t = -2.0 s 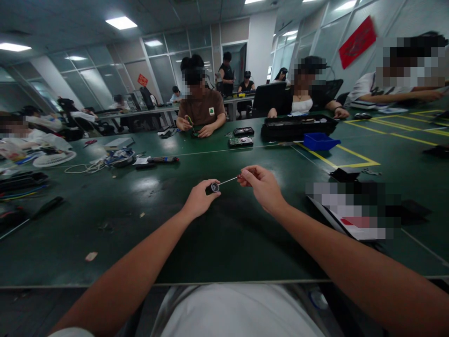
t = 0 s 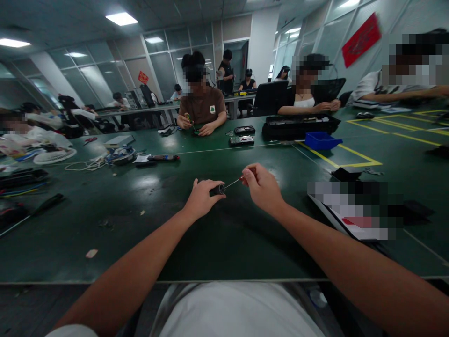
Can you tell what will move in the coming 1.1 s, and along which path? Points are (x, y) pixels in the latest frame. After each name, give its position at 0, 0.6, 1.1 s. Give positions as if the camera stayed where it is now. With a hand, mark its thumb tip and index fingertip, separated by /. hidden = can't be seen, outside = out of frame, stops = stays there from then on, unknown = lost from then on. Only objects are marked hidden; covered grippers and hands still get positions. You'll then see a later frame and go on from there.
black cylindrical housing with silver rim: (217, 190) (212, 183) hidden
left hand: (224, 196)/(224, 184) (218, 185)/(217, 175) (229, 197)/(230, 193)

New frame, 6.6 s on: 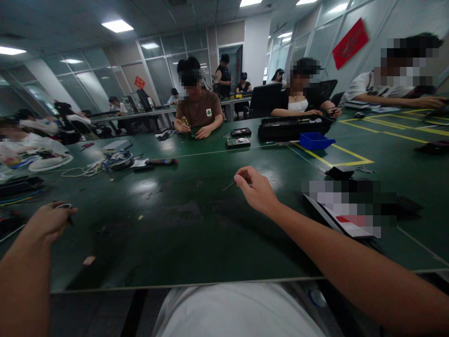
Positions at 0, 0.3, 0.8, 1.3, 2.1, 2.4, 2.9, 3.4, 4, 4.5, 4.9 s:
black cylindrical housing with silver rim: hidden (143, 185) (214, 186) (214, 191) (214, 191) (215, 193) stops
small round metal insert: hidden hidden (216, 186) (218, 191) (218, 191) (218, 193) (219, 192) (219, 191) (220, 193) (221, 194) (228, 197)
right hand: (236, 176)/(235, 178) (236, 175)/(237, 180) (243, 168)/(241, 171) (238, 173)/(237, 175) (237, 174)/(237, 177) (237, 173)/(235, 181) (240, 173)/(235, 173) (245, 166)/(243, 173) (241, 170)/(239, 176) stops

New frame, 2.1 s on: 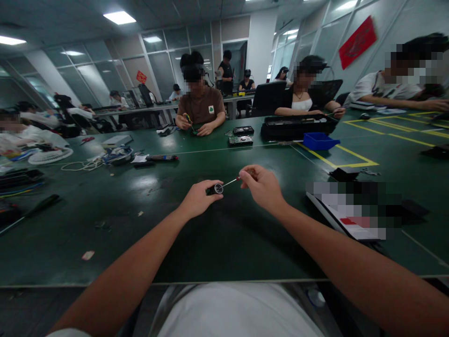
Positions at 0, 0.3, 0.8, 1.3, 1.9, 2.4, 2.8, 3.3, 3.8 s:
small round metal insert: (219, 189) (220, 191) (220, 190) (220, 189) (222, 191) (222, 192) (229, 195) (236, 203) hidden
left hand: (221, 196)/(223, 184) (222, 197)/(224, 185) (222, 197)/(224, 186) (223, 196)/(225, 183) (223, 198)/(227, 184) (223, 198)/(227, 185) (223, 199)/(226, 186) (224, 189)/(221, 185) (236, 206)/(239, 203)
right hand: (240, 172)/(240, 175) (240, 171)/(238, 179) (243, 171)/(238, 171) (249, 164)/(246, 171) (245, 168)/(242, 174) (244, 170)/(241, 175) (245, 169)/(244, 173) (250, 165)/(248, 170) (249, 166)/(246, 171)

